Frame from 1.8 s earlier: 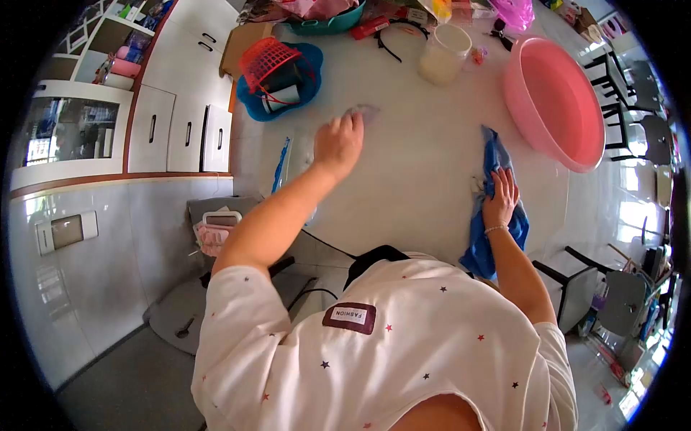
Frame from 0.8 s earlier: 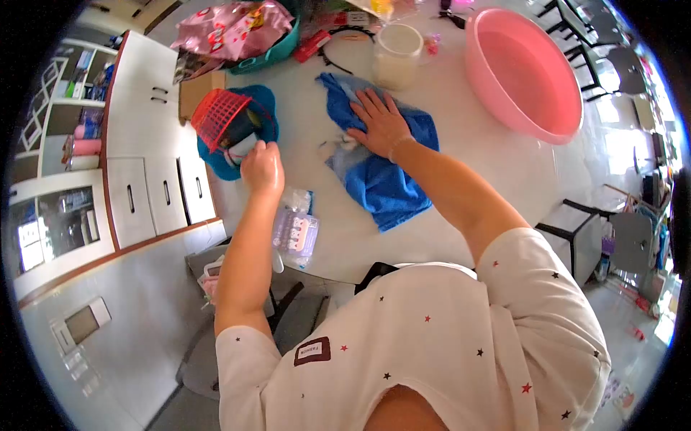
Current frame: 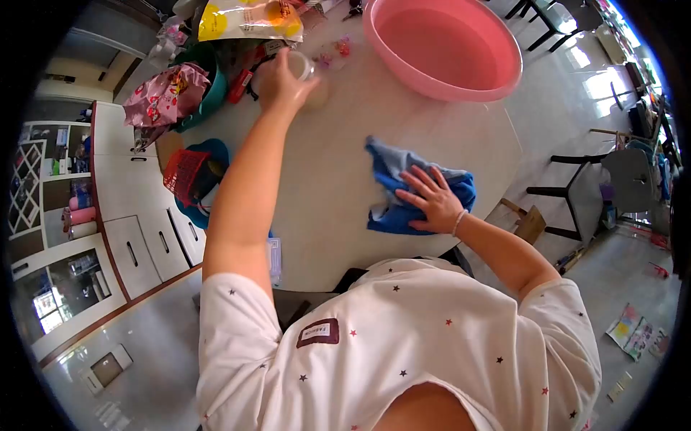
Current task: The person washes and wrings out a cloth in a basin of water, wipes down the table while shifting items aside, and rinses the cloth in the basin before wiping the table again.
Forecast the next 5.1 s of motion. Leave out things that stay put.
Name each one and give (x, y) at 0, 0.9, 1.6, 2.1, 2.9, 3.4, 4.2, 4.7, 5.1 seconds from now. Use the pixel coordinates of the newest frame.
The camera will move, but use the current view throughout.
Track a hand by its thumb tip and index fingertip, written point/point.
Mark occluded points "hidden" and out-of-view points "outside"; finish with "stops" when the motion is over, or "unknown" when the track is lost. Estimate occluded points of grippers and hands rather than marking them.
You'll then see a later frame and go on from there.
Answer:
blue cloth: (416, 192) (368, 112) (497, 135) (421, 163) (487, 154) (362, 256) (532, 149) (546, 204) (574, 161)
pink plastic basin: (444, 44) (444, 44) (444, 44) (444, 44) (444, 44) (444, 44) (444, 44) (459, 59) (466, 82)
clear jar with white lid: (304, 78) (266, 200) (255, 199) stops
left hand: (317, 80)/(286, 49) (278, 204)/(237, 181) (267, 214)/(230, 199) (295, 253)/(272, 234) (282, 292)/(275, 280) (294, 283)/(289, 271) (456, 209)/(448, 202) (447, 81)/(431, 79) (435, 134)/(428, 127)
right hand: (414, 222)/(399, 189) (363, 121)/(357, 95) (504, 132)/(506, 112) (409, 181)/(402, 163) (479, 162)/(480, 147) (365, 286)/(344, 281) (536, 148)/(532, 140) (553, 202)/(550, 190) (578, 163)/(579, 149)

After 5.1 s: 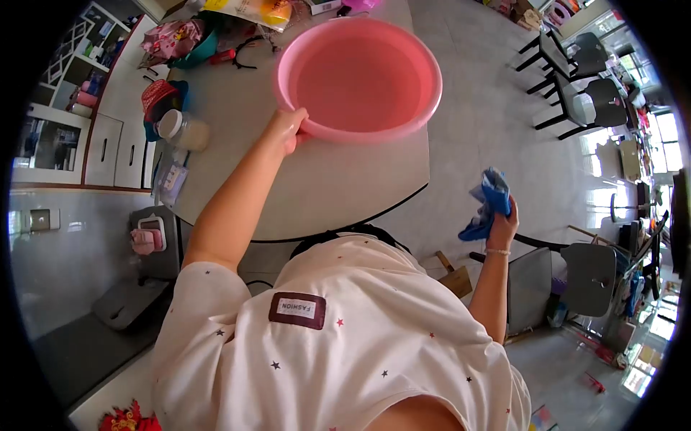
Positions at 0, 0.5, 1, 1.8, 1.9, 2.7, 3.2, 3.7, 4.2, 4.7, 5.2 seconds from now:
blue cloth: (489, 203) (366, 120) (243, 171) (262, 166) (263, 162) (182, 138) (243, 151) (260, 154) (227, 146) (211, 129) (254, 161)
pink plastic basin: (358, 80) (282, 168) (242, 180) (226, 171) stops
left hand: (307, 114)/(308, 110) (214, 199)/(218, 191) (180, 166)/(177, 154) (254, 170)/(253, 146) (252, 169)/(249, 145) (160, 157)/(156, 150) (237, 175)/(238, 160) (250, 177)/(249, 159) (197, 154)/(188, 146) (176, 131)/(171, 128) (253, 220)/(264, 211)
right hand: (494, 206)/(500, 191) (375, 117)/(380, 89) (250, 164)/(253, 136) (265, 155)/(265, 147) (268, 147)/(272, 142) (200, 23)/(186, 19) (270, 148)/(275, 145) (291, 173)/(287, 170) (244, 93)/(243, 91) (249, 84)/(247, 79) (293, 201)/(290, 199)

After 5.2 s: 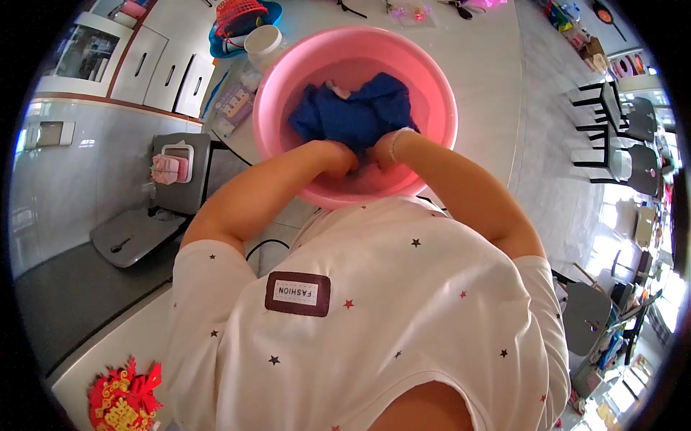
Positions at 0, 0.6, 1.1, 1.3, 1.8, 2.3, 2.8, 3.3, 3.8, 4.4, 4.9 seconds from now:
blue cloth: (353, 113) (348, 86) (350, 79) (347, 89) (350, 94) (374, 40) (374, 96) (348, 112) (406, 88) (488, 66) (477, 151)
left hand: (343, 178)/(351, 171) (293, 65)/(282, 47) (314, 65)/(307, 55) (334, 114)/(336, 102) (329, 113)/(326, 88) (367, 89)/(363, 58) (391, 99)/(378, 69) (373, 86)/(380, 98) (385, 122)/(374, 121) (484, 59)/(479, 30) (470, 170)/(462, 147)
right hand: (383, 169)/(375, 165) (415, 35)/(408, 20) (393, 66)/(381, 55) (385, 105)/(364, 91) (380, 101)/(378, 97) outside (387, 76)/(361, 80) (344, 110)/(344, 104) (333, 146)/(329, 142) (531, 72)/(532, 74) (479, 175)/(501, 159)

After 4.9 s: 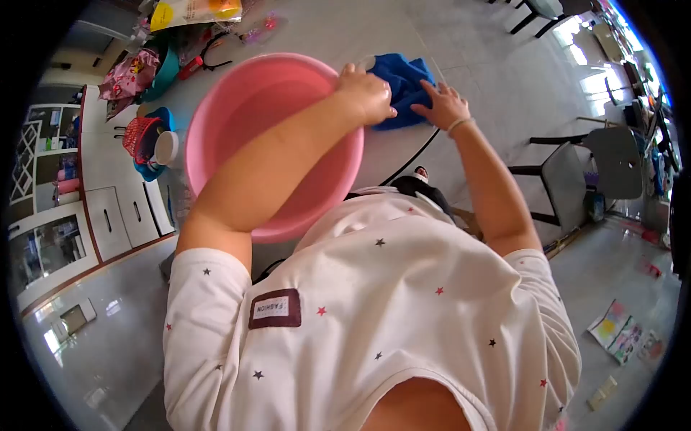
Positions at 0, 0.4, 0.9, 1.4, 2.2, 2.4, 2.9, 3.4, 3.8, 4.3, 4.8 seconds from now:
blue cloth: (399, 91) (377, 92) (368, 100) (321, 69) (345, 47) (338, 53) stops
packet of pink hair clips: (259, 30) (259, 30) (259, 30) (259, 30) (259, 30) (259, 30) (259, 30) (245, 63) (224, 65) (202, 118) (193, 114)
clear plastic clamshell box: hidden hidden hidden hidden hidden hidden (233, 20) (218, 52) (197, 50) (181, 101) (189, 84)
left hand: (390, 115)/(370, 102) (377, 92)/(346, 92) (348, 90)/(321, 96) (284, 57)/(259, 72) (314, 29)/(296, 40) (317, 31)/(299, 45) (320, 31)/(300, 45) (318, 32)/(299, 45) stops
right hand: (414, 110)/(422, 81) (407, 119)/(388, 93) (416, 113)/(391, 95) (365, 66)/(336, 57) outside (253, 2)/outside (262, 35)/(236, 16) (241, 46)/(242, 50) (222, 45)/(224, 51) (212, 113)/(213, 118) (222, 74)/(214, 75)

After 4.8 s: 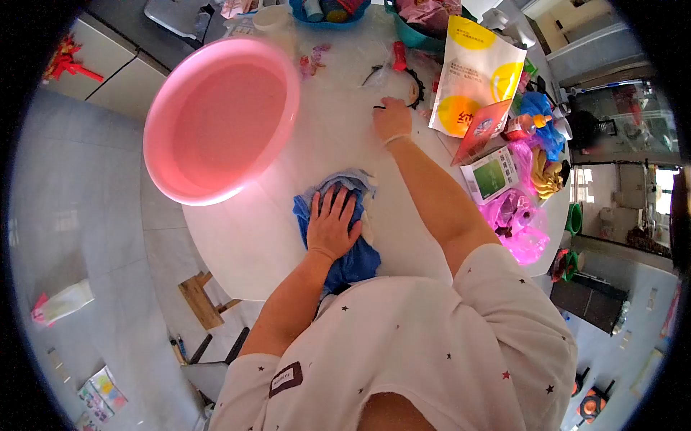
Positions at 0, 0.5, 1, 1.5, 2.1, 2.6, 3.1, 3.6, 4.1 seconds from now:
packet of pink hair clips: (314, 61) (314, 61) (314, 61) (388, 213) (433, 255) (428, 291) (258, 243) (217, 226) (217, 226)
clear plastic clamshell box: (367, 67) (372, 65) (390, 128) (460, 264) (444, 264) (420, 294) (247, 236) (205, 228) (205, 228)
left hand: (359, 222)/(353, 197) (360, 225)/(351, 200) (306, 169)/(330, 168) (354, 194)/(404, 206) (394, 242)/(410, 225) (362, 291)/(364, 295) (211, 267)/(214, 268) (176, 220)/(181, 216) (119, 164)/(124, 159)
right hand: (375, 107)/(383, 98) (377, 83)/(395, 73) (458, 197)/(452, 174) (469, 293)/(491, 268) (408, 312)/(478, 290) (411, 333)/(468, 295) (339, 306)/(352, 273) (319, 243)/(322, 214) (383, 113)/(381, 102)

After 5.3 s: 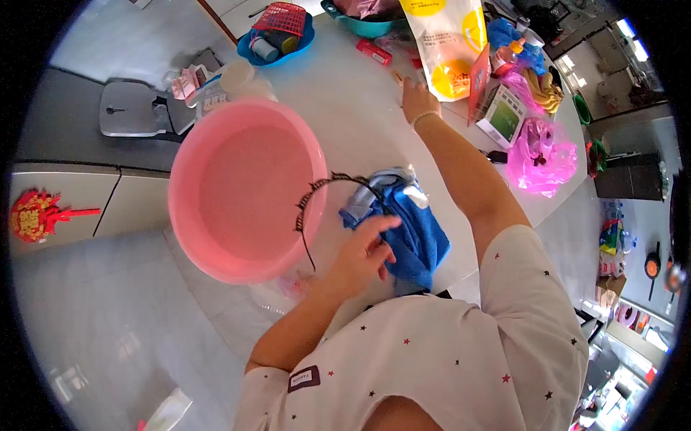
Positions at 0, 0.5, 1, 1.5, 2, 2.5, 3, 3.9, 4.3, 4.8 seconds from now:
packet of pink hair clips: (294, 286) (294, 286) (294, 286) (294, 286) (294, 286) (294, 286) (294, 286) (295, 292) (314, 299) (322, 307)
clear plastic clamshell box: (283, 295) (283, 295) (283, 295) (283, 295) (283, 295) (283, 295) (283, 295) (286, 292) (307, 301) (323, 307)
black headband: (343, 210) (336, 208) (327, 215) (296, 275) (260, 298) (250, 334) (287, 313) (262, 303) (276, 322) (308, 335)
small red tube: (374, 52) (374, 52) (364, 56) (321, 104) (321, 111) (329, 262) (307, 261) stops
left hand: (388, 250)/(396, 223) (376, 253)/(390, 240) (369, 259)/(382, 248) (341, 312)/(349, 302) (303, 333)/(307, 326) (293, 350)/(295, 344) (314, 339)/(320, 332) (269, 303)/(254, 292) (291, 326)/(277, 315) (322, 328)/(312, 320)
right hand: (406, 90)/(409, 88) (391, 70)/(401, 68) (375, 62)/(380, 58) (375, 117)/(375, 113) (329, 124)/(330, 113) (332, 275)/(340, 264) (309, 266)/(318, 257) (312, 306)/(313, 308) (338, 300)/(341, 305) (340, 317)/(345, 319)

